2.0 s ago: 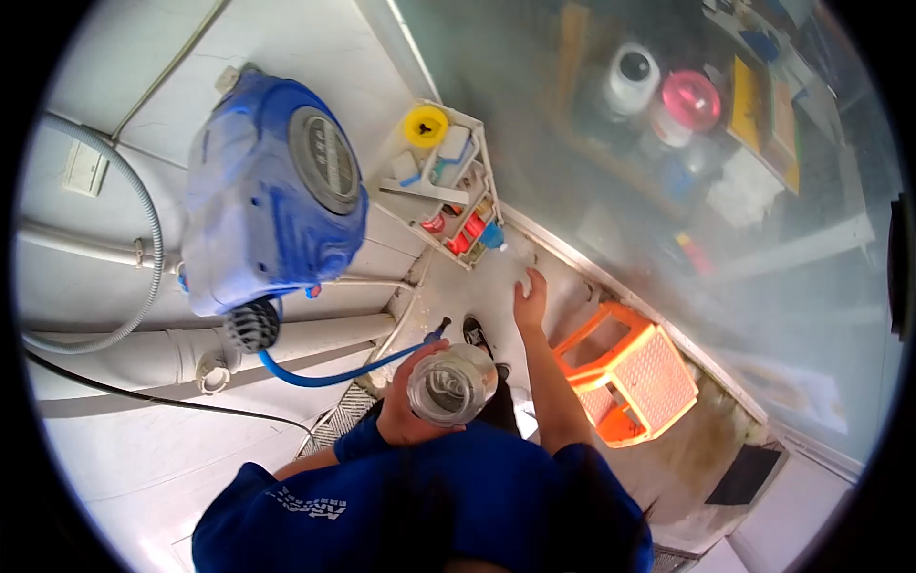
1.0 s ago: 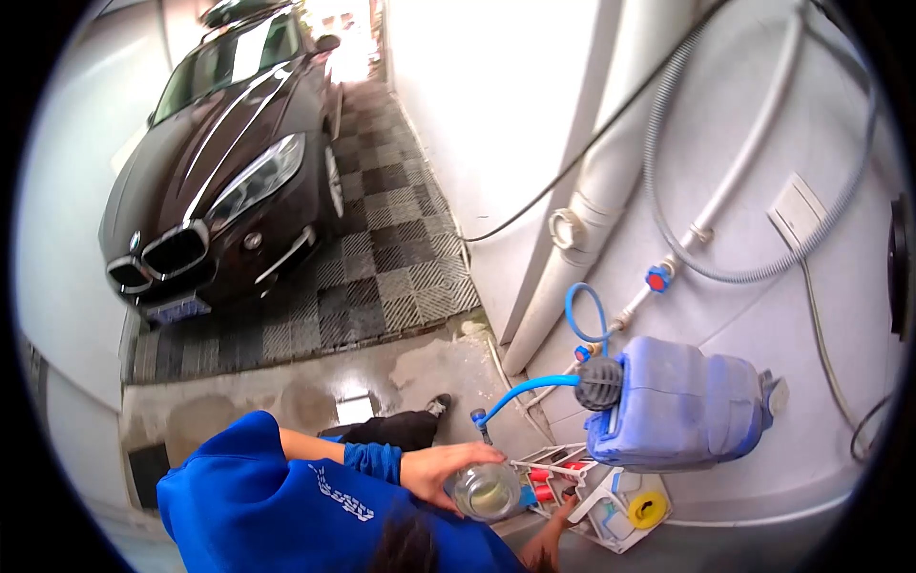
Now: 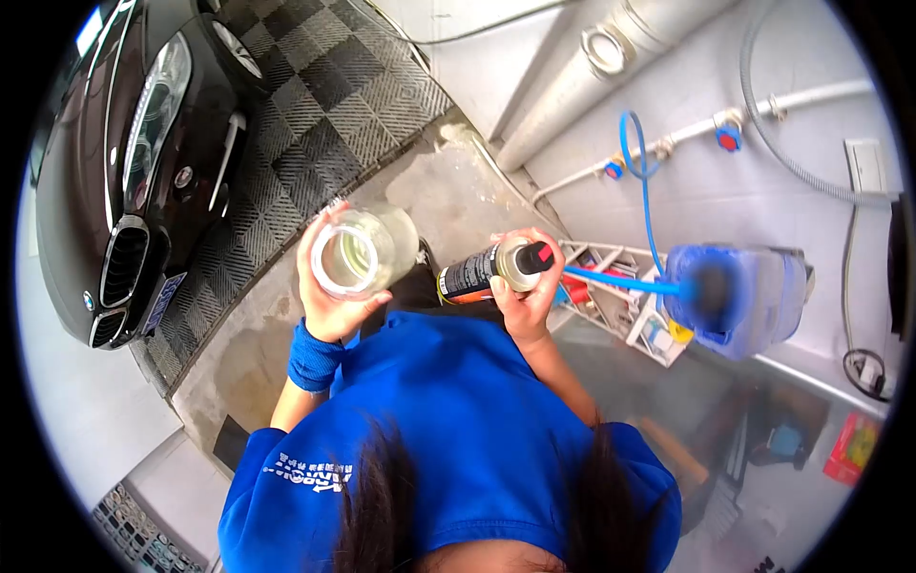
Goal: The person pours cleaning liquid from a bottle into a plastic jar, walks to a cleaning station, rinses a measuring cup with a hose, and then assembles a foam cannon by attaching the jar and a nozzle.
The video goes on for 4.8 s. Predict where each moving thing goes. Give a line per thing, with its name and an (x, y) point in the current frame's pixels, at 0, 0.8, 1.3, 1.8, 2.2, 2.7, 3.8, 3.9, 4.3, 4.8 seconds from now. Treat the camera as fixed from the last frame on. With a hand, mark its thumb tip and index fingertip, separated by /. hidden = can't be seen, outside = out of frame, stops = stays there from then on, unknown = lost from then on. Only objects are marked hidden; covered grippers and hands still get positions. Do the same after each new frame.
clear plastic jar: (365, 251) (292, 218) (263, 248) (263, 261) (282, 246) (285, 237) (300, 216) (299, 216) (297, 212) (295, 210)
yellow cleaner bottle with black label: (491, 271) (387, 178) (351, 156) (284, 181) (295, 161) (265, 130) (216, 124) (216, 121) (214, 112) (219, 106)
left hand: (393, 300)/(323, 212) (336, 239)/(256, 203) (303, 263)/(227, 246) (300, 274)/(226, 257) (320, 262)/(241, 242) (323, 248)/(244, 231) (339, 233)/(257, 212) (338, 233)/(257, 212) (336, 231)/(255, 208) (335, 229)/(254, 205)
right hand: (489, 279)/(535, 230) (387, 147)/(414, 85) (331, 115)/(330, 121) (284, 229)/(270, 175) (346, 183)/(269, 150) (307, 123)/(229, 152) (228, 113)/(192, 144) (229, 110)/(192, 141) (227, 101)/(190, 132) (233, 97)/(194, 127)

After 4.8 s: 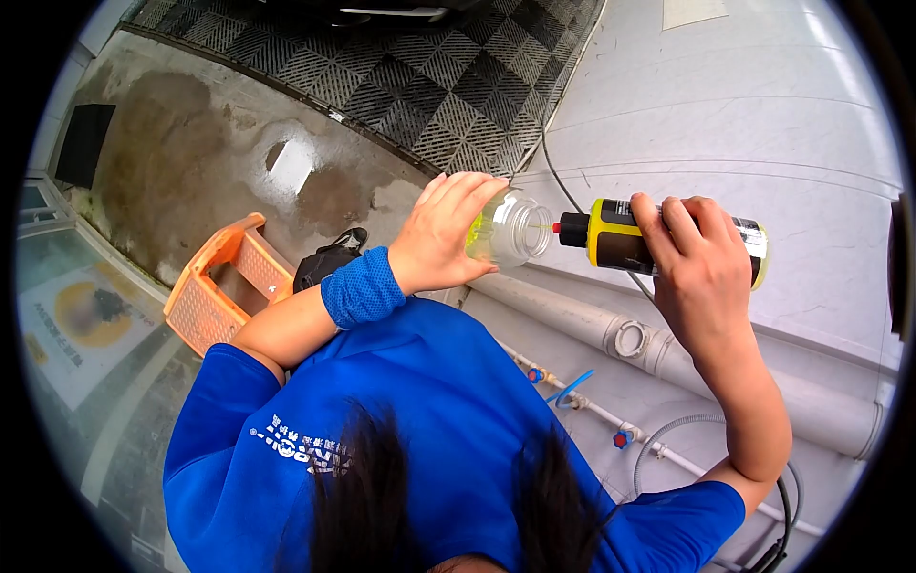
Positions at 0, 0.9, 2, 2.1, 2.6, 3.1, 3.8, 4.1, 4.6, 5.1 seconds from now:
clear plastic jar: (505, 226) hidden (541, 150) (546, 131) (588, 141) (490, 358) (494, 407) (505, 421) (522, 396) (516, 402)
yellow cleaner bottle with black label: (667, 239) (659, 239) (638, 194) (651, 169) (621, 269) (583, 424) (430, 525) (412, 512) (409, 455) hidden
right hand: (665, 242)/(650, 199) (655, 238)/(640, 196) (618, 231)/(665, 171) (612, 206)/(672, 154) (616, 259)/(642, 256) (563, 399)/(608, 455) (433, 513)/(440, 546) (419, 504)/(418, 533) (418, 448)/(413, 466) (431, 428)/(425, 441)

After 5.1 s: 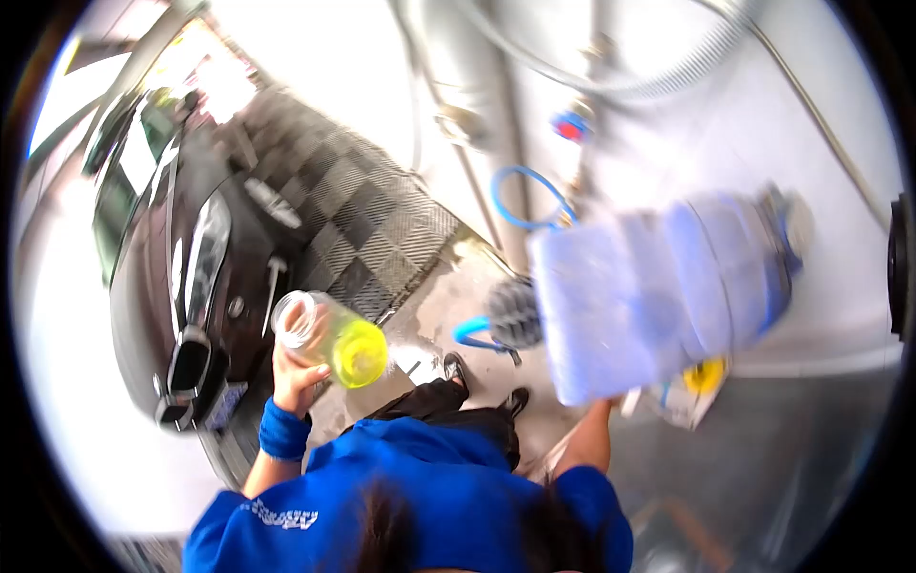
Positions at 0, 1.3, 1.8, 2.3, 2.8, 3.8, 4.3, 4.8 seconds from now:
clear plastic jar: (331, 338) (219, 159) (215, 142) (228, 95) (229, 72) (223, 66) (216, 76) (215, 68)
left hand: (329, 372)/(304, 304) (219, 157)/(208, 159) (216, 134)/(204, 146) (230, 90)/(220, 97) (231, 67)/(222, 73) (224, 62)/(218, 68) (218, 72)/(212, 78) (216, 65)/(212, 69)
right hand: (622, 369)/(640, 381) (384, 171)/(388, 190) (274, 80)/(261, 94) (287, 82)/(297, 84) (273, 60)/(267, 69) (252, 58)/(254, 60) (236, 62)/(237, 65) (243, 59)/(245, 60)

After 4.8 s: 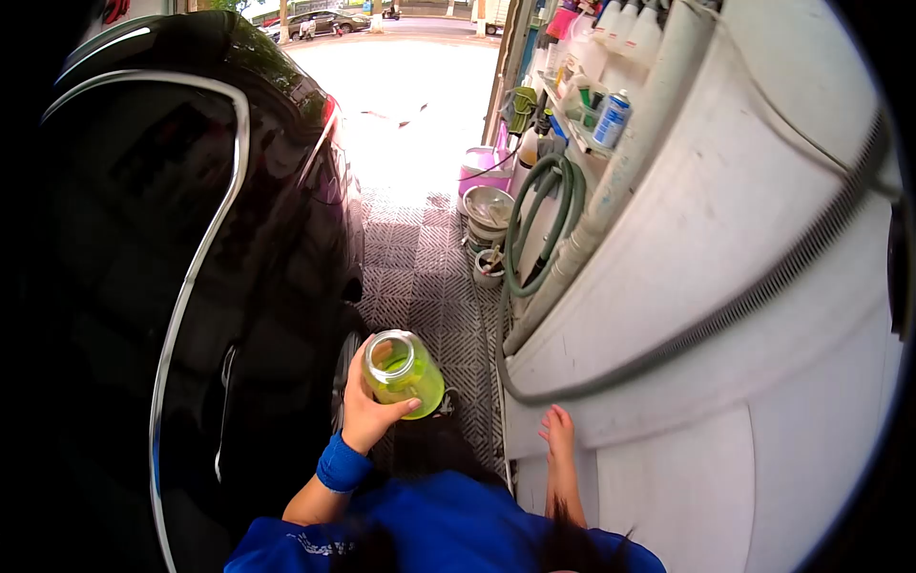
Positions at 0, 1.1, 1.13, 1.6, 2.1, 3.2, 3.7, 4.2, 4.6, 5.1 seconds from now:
clear plastic jar: (404, 374) (473, 68) (478, 64) (530, 50) (558, 66) stops
left hand: (419, 403)/(375, 337) (474, 66)/(470, 56) (478, 63)/(474, 53) (525, 47)/(531, 41) (552, 58)/(563, 57) (526, 45)/(538, 37) (528, 42)/(542, 38) (529, 36)/(542, 35) stops
right hand: (549, 410)/(550, 405) (531, 66)/(543, 58) (533, 61)/(545, 54) (550, 47)/(554, 46) (538, 42)/(540, 37) (523, 40)/(535, 33) stops

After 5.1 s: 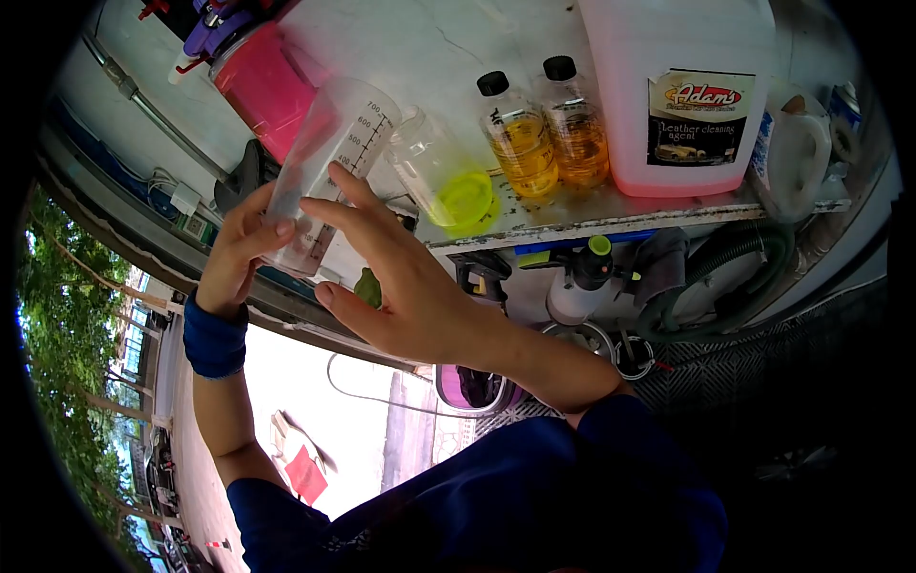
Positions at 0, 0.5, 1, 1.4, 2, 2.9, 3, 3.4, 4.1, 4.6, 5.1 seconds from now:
clear measuring cup: (331, 176) (326, 170) (320, 161) (316, 154) (325, 165) (395, 455) (402, 449) (418, 427) (443, 403) (447, 401) (452, 404)
gray and orange hose: hidden hidden hidden hidden hidden (400, 347) (400, 347) (400, 347) (400, 347) (452, 336) (452, 341)
left hand: (287, 227)/(298, 179) (279, 213)/(295, 177) (265, 186)/(289, 160) (262, 170)/(289, 153) (276, 207)/(294, 170) (416, 460)/(393, 455) (418, 460)/(394, 454) (428, 442)/(405, 434) (451, 418)/(432, 411) stops

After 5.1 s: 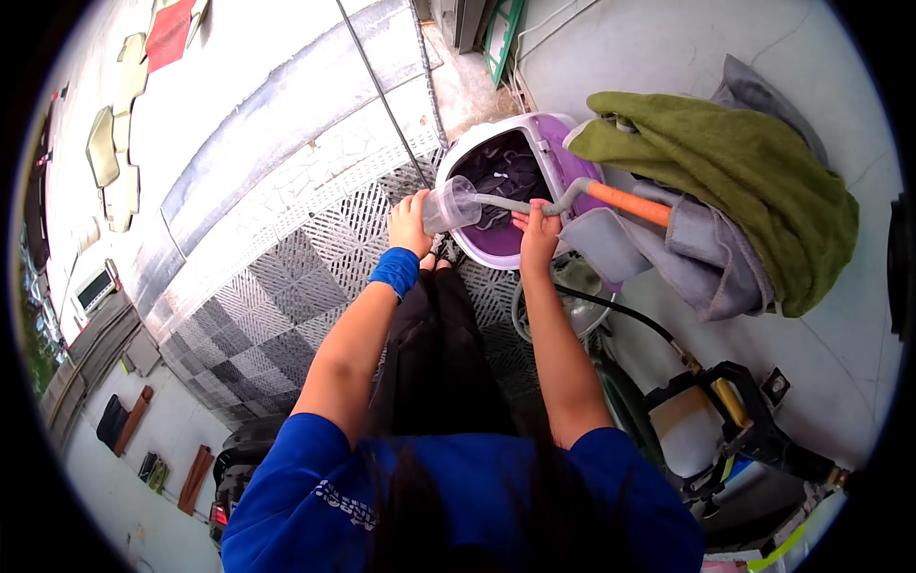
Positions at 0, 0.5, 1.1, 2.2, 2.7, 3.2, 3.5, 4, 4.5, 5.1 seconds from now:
clear measuring cup: (451, 206) (451, 214) (454, 214) (452, 214) (451, 214) (450, 214) (445, 212) (444, 213) (443, 213) (405, 217)
gray and orange hose: (581, 185) (578, 184) (581, 184) (585, 185) (585, 185) (586, 185) (588, 185) (591, 185) (593, 186) (608, 188)
right hand: (535, 200)/(530, 201) (516, 204)/(515, 203) (533, 194)/(514, 190) (509, 186)/(485, 181) (508, 187)/(484, 181) (506, 189)/(481, 184) (504, 189)/(481, 183) (502, 186)/(480, 181) (501, 186)/(488, 195) (514, 170)/(510, 171)

